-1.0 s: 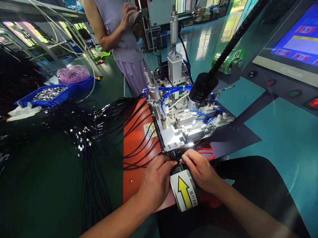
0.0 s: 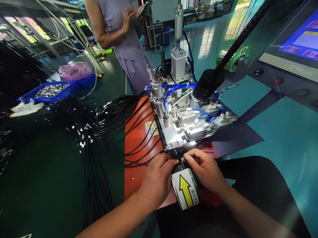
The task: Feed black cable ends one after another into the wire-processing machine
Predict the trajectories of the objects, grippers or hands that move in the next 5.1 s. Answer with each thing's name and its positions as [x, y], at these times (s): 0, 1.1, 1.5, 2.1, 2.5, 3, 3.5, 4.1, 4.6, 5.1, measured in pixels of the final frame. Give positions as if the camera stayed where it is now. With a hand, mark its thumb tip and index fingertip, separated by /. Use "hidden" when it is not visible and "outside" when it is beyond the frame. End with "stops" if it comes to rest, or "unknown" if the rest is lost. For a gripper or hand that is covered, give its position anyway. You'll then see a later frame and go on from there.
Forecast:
black cable: hidden hidden hidden hidden hidden hidden hidden hidden [93, 176] [138, 185]
left hand: [170, 167]/[179, 163] [173, 167]/[180, 164] [173, 168]/[180, 165] [173, 168]/[180, 165] [174, 168]/[180, 165] [174, 168]/[180, 164] [169, 167]/[173, 169] [129, 159]/[136, 157] [106, 189]/[106, 190] [138, 175]/[140, 170]
right hand: [186, 155]/[185, 161] [186, 154]/[187, 163] [189, 157]/[189, 161] [187, 159]/[188, 165] [190, 157]/[188, 160] [186, 155]/[186, 161] [187, 153]/[186, 161] [186, 199]/[182, 208] [185, 205]/[183, 215] [176, 229]/[156, 203]

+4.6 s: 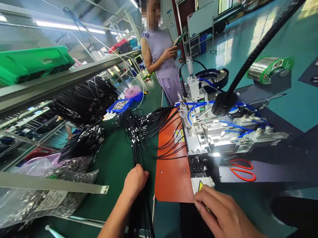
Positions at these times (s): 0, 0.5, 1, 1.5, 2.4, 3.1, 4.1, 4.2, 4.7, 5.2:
black cable: [138, 162] [164, 174] [165, 176] [161, 170] stops
left hand: [144, 173]/[144, 174] [165, 167]/[167, 165] [200, 184]/[207, 179] [195, 177]/[199, 177] [195, 176]/[198, 179] [196, 177]/[199, 179] [196, 178]/[200, 180] stops
right hand: [200, 204]/[198, 212] [190, 218]/[175, 191] [204, 180]/[202, 181] [213, 180]/[213, 166] [212, 181]/[206, 167] [207, 173]/[206, 176] [206, 170]/[206, 171] [205, 168]/[205, 174] [204, 169]/[205, 177] [204, 169]/[208, 178]

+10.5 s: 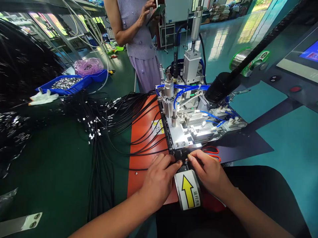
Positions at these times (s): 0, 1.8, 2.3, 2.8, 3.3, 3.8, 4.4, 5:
black cable: [137, 170] [140, 162] stops
black cable: hidden [99, 180] [134, 191] [133, 189] [131, 195] [140, 168] [142, 165] [140, 168]
black cable: hidden [102, 179] [142, 193] [142, 195] [139, 199] hidden hidden hidden
left hand: [176, 167]/[183, 163] [111, 195]/[111, 198] [136, 185]/[134, 194] [136, 197]/[147, 194] [150, 227]/[161, 219] [182, 184]/[184, 179] [179, 170]/[186, 165] [178, 169]/[181, 170]

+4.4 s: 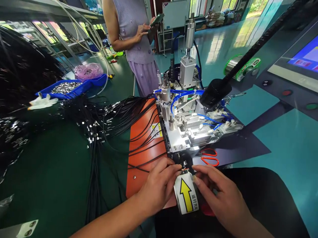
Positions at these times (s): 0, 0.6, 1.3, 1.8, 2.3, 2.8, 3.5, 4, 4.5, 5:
left hand: [177, 174]/[184, 168] [176, 172]/[179, 174] [177, 171]/[179, 174] [178, 174]/[181, 174] [179, 175]/[181, 175] [179, 175]/[182, 173] [174, 171]/[181, 167] stops
right hand: [197, 178]/[192, 170] [192, 185]/[187, 166] [192, 187]/[186, 167] [188, 172]/[185, 173] [192, 167]/[191, 172] [187, 164]/[189, 174] [189, 160]/[190, 169] [189, 158]/[190, 167] stops

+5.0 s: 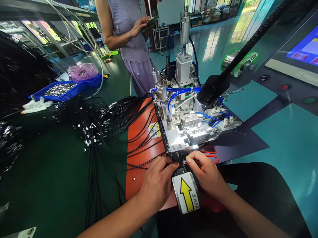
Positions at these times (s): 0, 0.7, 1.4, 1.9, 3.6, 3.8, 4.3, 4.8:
black cable: [137, 167] [136, 168] [136, 168] [135, 168] [138, 160] stops
left hand: [172, 169]/[180, 165] [174, 171]/[181, 166] [174, 171]/[180, 167] [175, 170]/[181, 169] [172, 181]/[177, 170] [182, 183]/[189, 179] [182, 179]/[188, 172] [181, 176]/[183, 174]
right hand: [188, 157]/[189, 166] [189, 158]/[190, 167] [189, 161]/[189, 168] [189, 160]/[183, 158] outside [183, 189]/[182, 199] [189, 173]/[188, 168] [198, 174]/[194, 164]

